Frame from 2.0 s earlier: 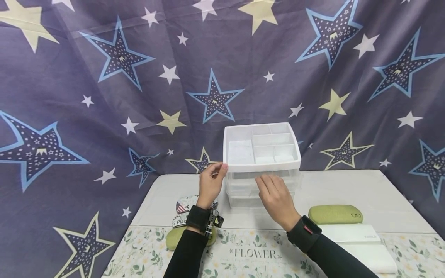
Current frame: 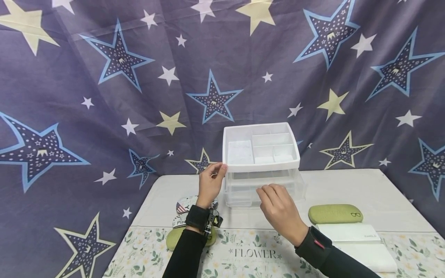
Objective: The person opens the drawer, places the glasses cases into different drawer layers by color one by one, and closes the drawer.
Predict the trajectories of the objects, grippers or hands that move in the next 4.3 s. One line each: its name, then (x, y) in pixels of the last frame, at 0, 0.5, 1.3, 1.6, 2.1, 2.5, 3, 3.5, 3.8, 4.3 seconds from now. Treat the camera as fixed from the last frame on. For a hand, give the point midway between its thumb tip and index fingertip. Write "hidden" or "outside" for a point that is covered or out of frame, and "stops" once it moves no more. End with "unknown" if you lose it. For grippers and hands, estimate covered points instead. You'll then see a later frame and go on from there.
right hand: (253, 191) (253, 193) (255, 196) (254, 197) (253, 199) (252, 201) (253, 204) (252, 207) (254, 217) (280, 224)

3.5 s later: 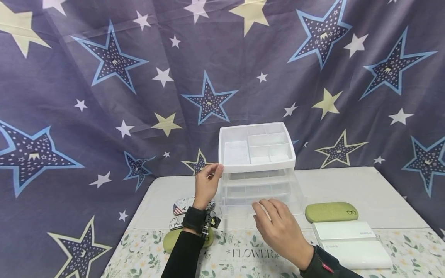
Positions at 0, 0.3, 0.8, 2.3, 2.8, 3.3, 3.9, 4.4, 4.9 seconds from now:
white glasses case: (357, 254) (357, 254) (357, 254) (357, 254) (357, 257) (355, 250) (352, 217) (346, 195) (326, 180)
right hand: (248, 207) (250, 217) (276, 224) (334, 256) (335, 257) (336, 251) (332, 217) (328, 194) (310, 180)

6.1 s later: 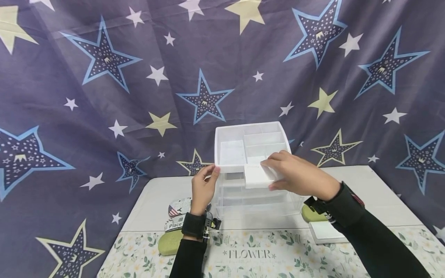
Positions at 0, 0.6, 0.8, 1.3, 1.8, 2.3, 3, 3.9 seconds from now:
white glasses case: (275, 175) (261, 180) (261, 182) (262, 186) (263, 187) (264, 190) stops
right hand: (257, 177) (243, 181) (244, 183) (246, 188) (249, 189) (250, 191) (250, 193) (266, 195)

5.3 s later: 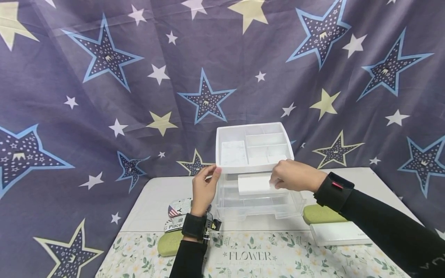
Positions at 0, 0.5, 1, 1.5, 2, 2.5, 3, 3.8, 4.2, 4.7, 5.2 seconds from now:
white glasses case: (341, 233) (341, 233) (341, 233) (341, 233) (341, 233) (341, 232) (342, 233) (343, 236) (344, 231) (350, 206) (343, 183)
right hand: (270, 186) (267, 176) (298, 176) (318, 202) (329, 227) (327, 232) (326, 235) (328, 237) (329, 232) (335, 206) (330, 184)

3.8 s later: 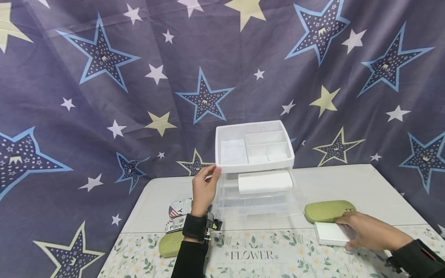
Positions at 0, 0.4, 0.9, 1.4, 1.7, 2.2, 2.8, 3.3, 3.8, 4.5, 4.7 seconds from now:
white glasses case: (345, 235) (345, 230) (351, 204) (343, 181) (336, 175) (318, 169) (287, 168) (270, 176) (265, 185) (266, 195) (267, 196)
right hand: (329, 235) (330, 231) (336, 204) (331, 182) (324, 177) (306, 170) (277, 169) (259, 178) (252, 185) (251, 196) (251, 197)

